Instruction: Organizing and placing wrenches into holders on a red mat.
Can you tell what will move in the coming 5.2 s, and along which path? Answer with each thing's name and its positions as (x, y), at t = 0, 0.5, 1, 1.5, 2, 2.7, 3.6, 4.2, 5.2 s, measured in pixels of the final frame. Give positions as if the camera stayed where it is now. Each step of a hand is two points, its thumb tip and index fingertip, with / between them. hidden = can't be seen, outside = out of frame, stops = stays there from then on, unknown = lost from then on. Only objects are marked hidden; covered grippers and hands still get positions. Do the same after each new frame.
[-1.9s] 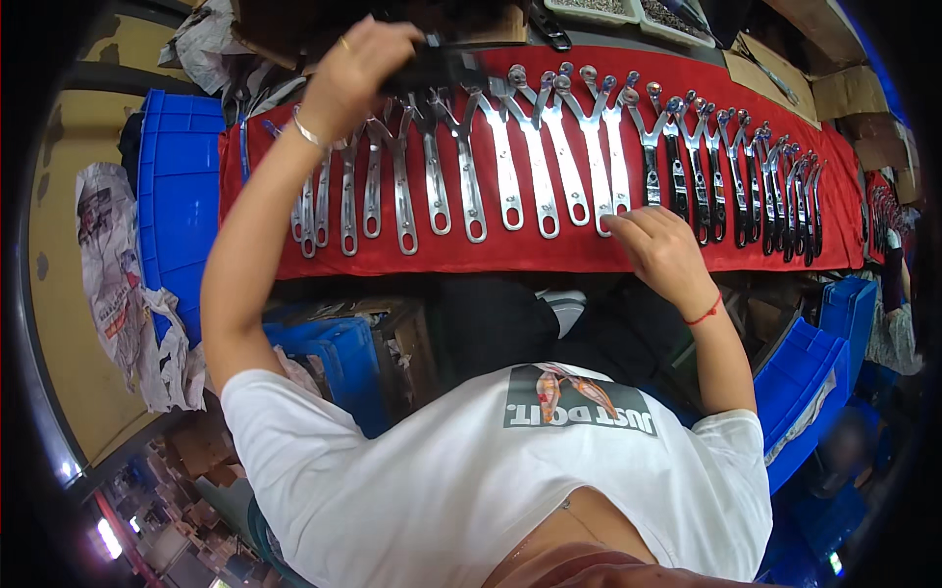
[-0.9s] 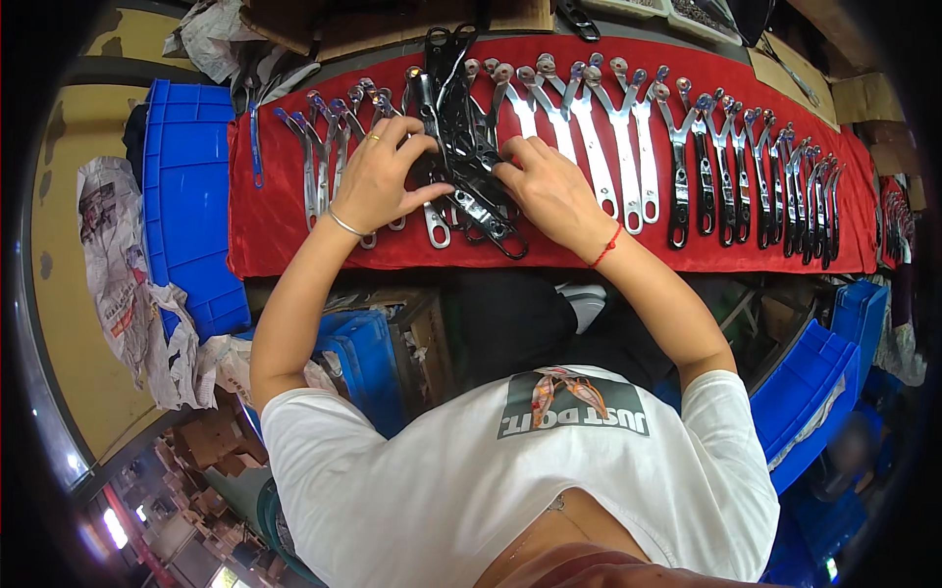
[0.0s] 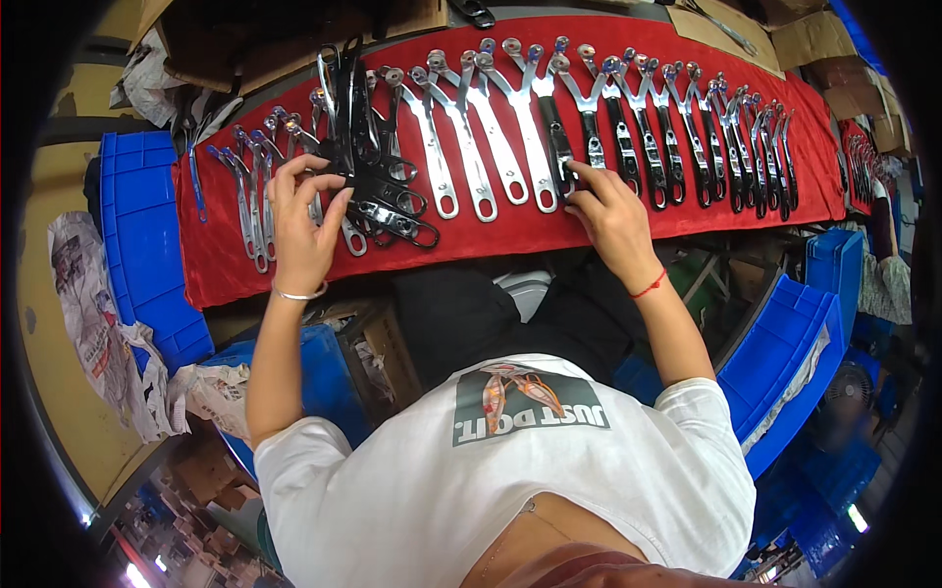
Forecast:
black handle cover: hidden hidden hidden hidden hidden (421, 99) (464, 154) (465, 159) (456, 146)
left hand: (347, 195)/(339, 184) (523, 217)/(520, 205) (515, 208)/(509, 202) (526, 210)/(521, 194) (338, 108)/(337, 87) (293, 31)/(297, 18) (494, 249)/(491, 216) (480, 228)/(472, 218) (450, 250)/(441, 233)
right hand: (576, 208)/(579, 198) (573, 199)/(574, 193) (576, 200)/(577, 195) (573, 198)/(572, 183) (393, 164)/(389, 159) (460, 158)/(433, 144) (568, 215)/(561, 203) (566, 211)/(560, 202) (476, 200)/(463, 188)

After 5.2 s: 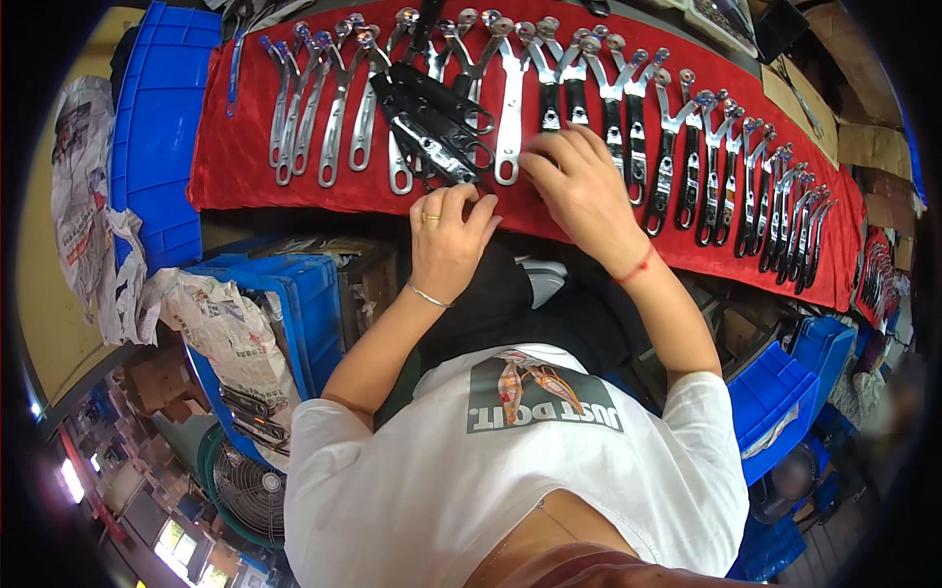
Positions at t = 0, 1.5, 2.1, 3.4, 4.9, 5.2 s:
black handle cover: hidden (336, 132) (340, 132) (314, 116) stops
black handle cover: hidden (451, 97) (451, 97) (484, 110) (321, 107) (323, 110)
left hand: (495, 218)/(494, 198) (326, 193)/(322, 186) (331, 192)/(323, 190) (281, 179)/(277, 167) (299, 186)/(293, 180) (302, 188)/(296, 182)
right hand: (545, 177)/(535, 161) (526, 189)/(522, 176) (514, 165)/(513, 145) (516, 166)/(518, 153) (315, 173)/(316, 162) (327, 174)/(324, 161)

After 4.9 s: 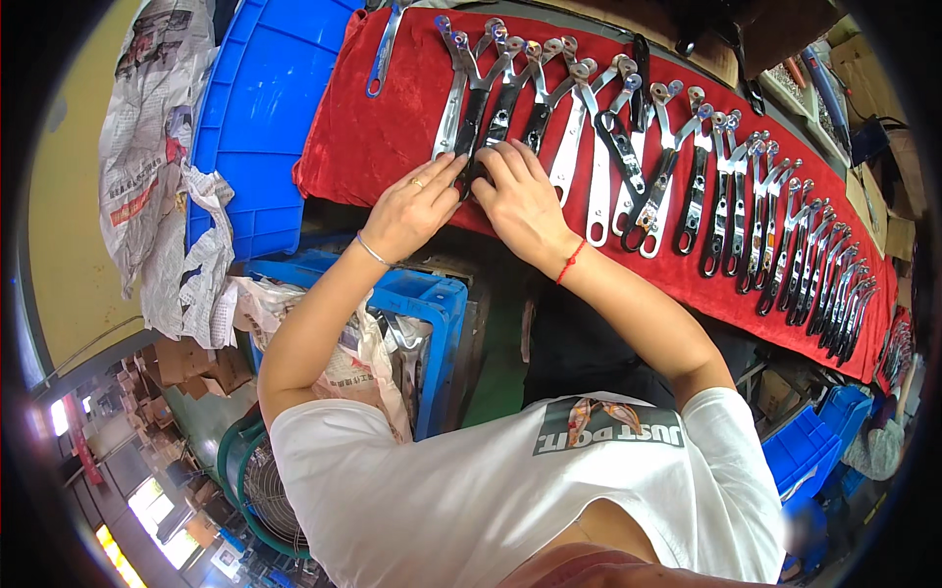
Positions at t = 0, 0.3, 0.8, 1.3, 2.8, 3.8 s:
black handle cover: (469, 135) (469, 136) (480, 123) (502, 132) stops
black handle cover: (500, 121) (500, 124) (502, 129) (497, 140) stops
left hand: (453, 199)/(449, 191) (455, 202)/(452, 194) (471, 181)/(479, 165) (585, 124)/(592, 119) (605, 236)/(604, 228) (610, 234)/(609, 227)
right hand: (487, 192)/(486, 180) (498, 197)/(494, 182) (509, 203)/(505, 184) (631, 255)/(637, 243) (652, 264)/(656, 254) unknown

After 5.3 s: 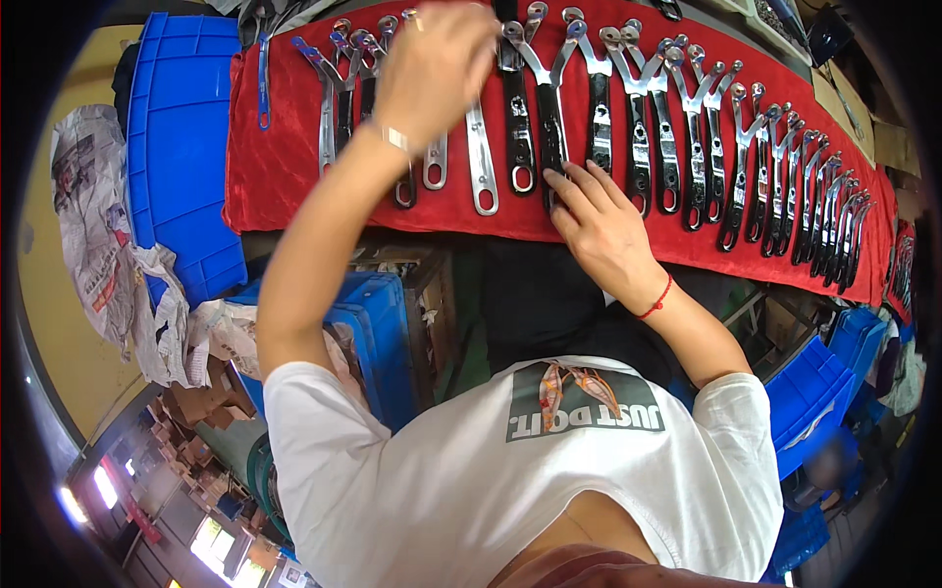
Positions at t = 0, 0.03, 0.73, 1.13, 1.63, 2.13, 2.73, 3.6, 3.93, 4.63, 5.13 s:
black handle cover: (552, 143) (554, 141) (570, 137) (560, 139) (542, 159) stops
black handle cover: (508, 32) (508, 32) (495, 7) (283, 74) (326, 135) (317, 130) (322, 124) (320, 129) (317, 129) (315, 120) (306, 130)
black handle cover: hidden hidden hidden hidden hidden hidden hidden (594, 72) (581, 111) (580, 130) (536, 157)
black handle cover: hidden hidden hidden hidden hidden hidden hidden (644, 64) (622, 112) (620, 132) (573, 151)
left hand: (498, 64)/(497, 44) (491, 29)/(488, 6) outside (264, 125)/(256, 115) (326, 193)/(320, 186) (320, 190)/(313, 187) (331, 192)/(327, 187) (344, 187)/(332, 187) (340, 176)/(328, 179) (324, 174)/(310, 175) (347, 172)/(339, 152)
right hand: (571, 220)/(569, 204) (571, 220)/(568, 205) (576, 223)/(574, 207) (572, 219)/(571, 206) (579, 225)/(579, 216) (594, 148)/(596, 132) outside (634, 30)/(624, 30) (624, 74)/(614, 73) (621, 98)/(613, 101) (558, 113)/(553, 116)

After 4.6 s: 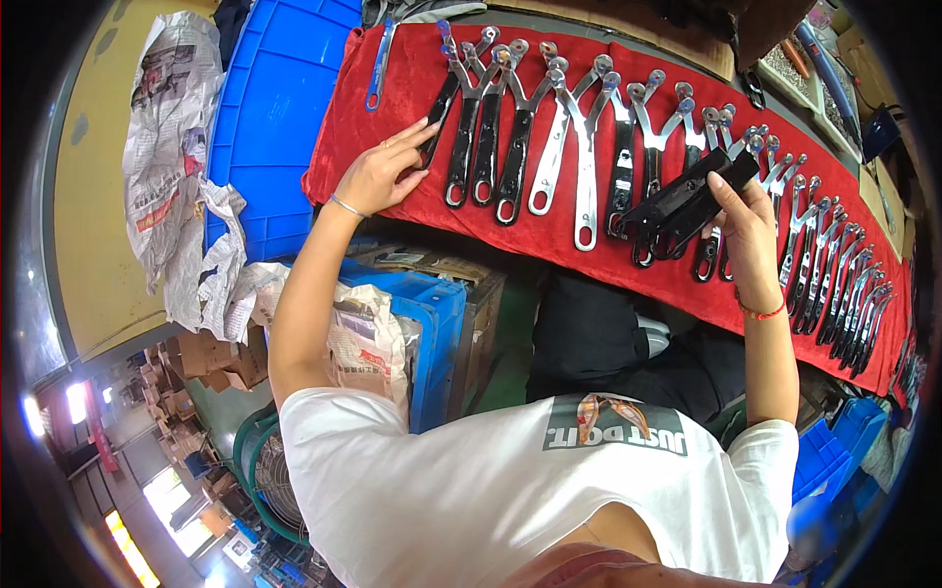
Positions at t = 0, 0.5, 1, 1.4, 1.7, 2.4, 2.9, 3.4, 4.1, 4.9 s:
black handle cover: (674, 194) (635, 209) (551, 157) (554, 165) (532, 154) (553, 155) (551, 150) (550, 151) hidden hidden
black handle cover: (706, 203) (667, 211) (571, 154) (582, 154) (582, 153) (587, 151) (588, 177) (580, 178) hidden hidden
left hand: (422, 172)/(409, 169) (455, 176)/(454, 156) (535, 218)/(537, 200) (539, 233)/(541, 215) (535, 223)/(531, 214) (540, 217)/(537, 206) (539, 214)/(541, 201) (556, 236)/(580, 192) (773, 105)/(782, 97) (760, 32)/(753, 35)
right hand: (713, 174)/(704, 175) (663, 176)/(655, 177) (556, 129)/(570, 132) (577, 141)/(607, 86) (587, 230)/(587, 211) (583, 222)/(581, 208) (589, 250)/(590, 236) (590, 256)/(590, 241) (819, 118)/(813, 103) (815, 86)/(807, 85)

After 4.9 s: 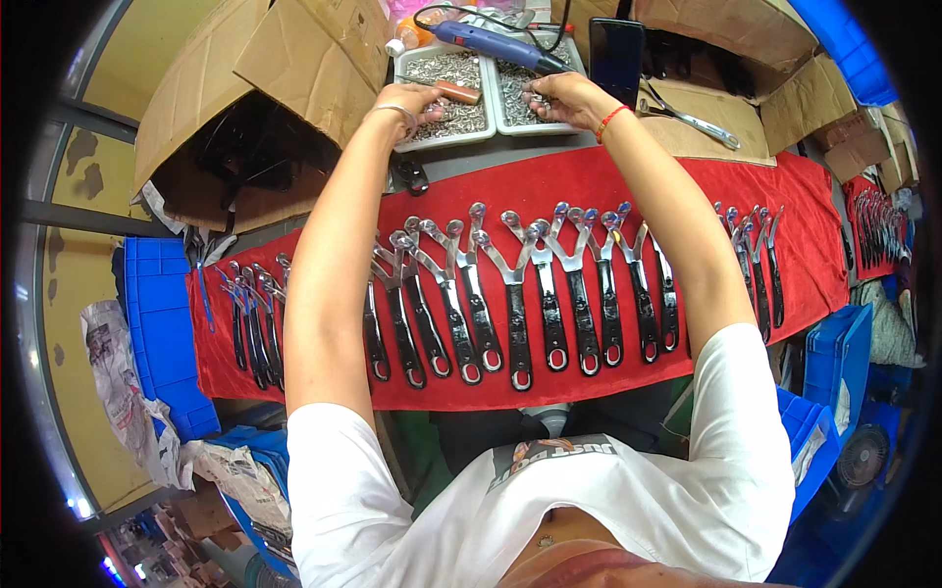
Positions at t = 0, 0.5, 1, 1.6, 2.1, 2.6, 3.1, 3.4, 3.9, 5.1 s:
left hand: (439, 86)/(441, 92) (398, 85)/(415, 86) (393, 69)/(403, 66) (638, 152)/(636, 156) (772, 264)/(764, 258) (760, 268)/(754, 258) (765, 262)/(756, 258) (755, 254)/(749, 256) (755, 264)/(750, 269) (742, 279)/(739, 266)
right hand: (532, 82)/(526, 88) (517, 71)/(513, 75) (508, 57)/(495, 56) (756, 178)/(741, 171) (768, 288)/(765, 291) (756, 297)/(763, 297) (788, 284)/(779, 286) (775, 289)/(775, 293) (763, 302)/(759, 303) (772, 313)/(765, 312)

